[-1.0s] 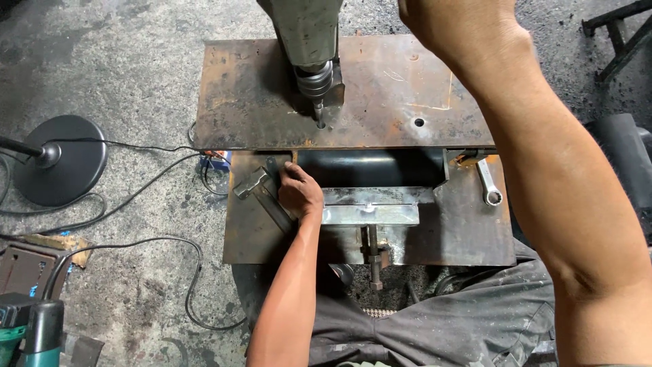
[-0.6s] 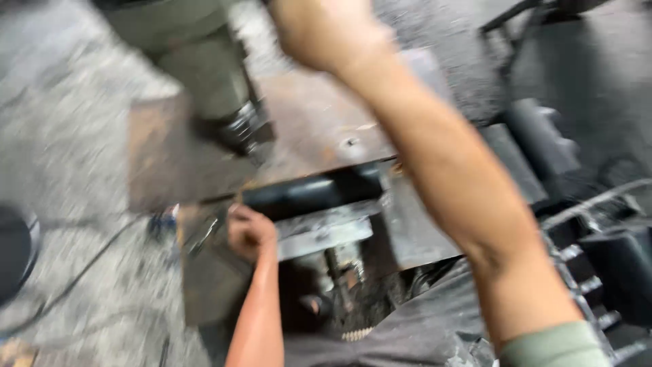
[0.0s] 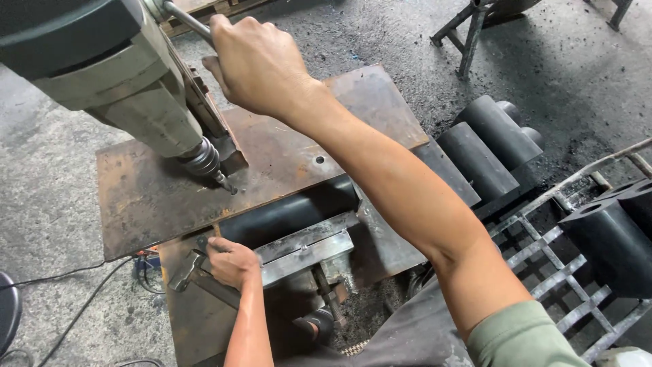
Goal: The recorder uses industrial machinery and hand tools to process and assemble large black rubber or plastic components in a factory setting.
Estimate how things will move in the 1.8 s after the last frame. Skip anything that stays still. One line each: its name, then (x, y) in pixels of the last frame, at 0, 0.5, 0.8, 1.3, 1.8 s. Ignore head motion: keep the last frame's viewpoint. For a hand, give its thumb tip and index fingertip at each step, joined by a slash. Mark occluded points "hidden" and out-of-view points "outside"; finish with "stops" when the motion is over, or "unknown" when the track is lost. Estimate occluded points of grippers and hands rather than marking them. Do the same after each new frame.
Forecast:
right hand: (210, 60)/(229, 41) (211, 62)/(231, 45) (210, 66)/(230, 47) (222, 63)/(235, 43) (224, 62)/(240, 41)

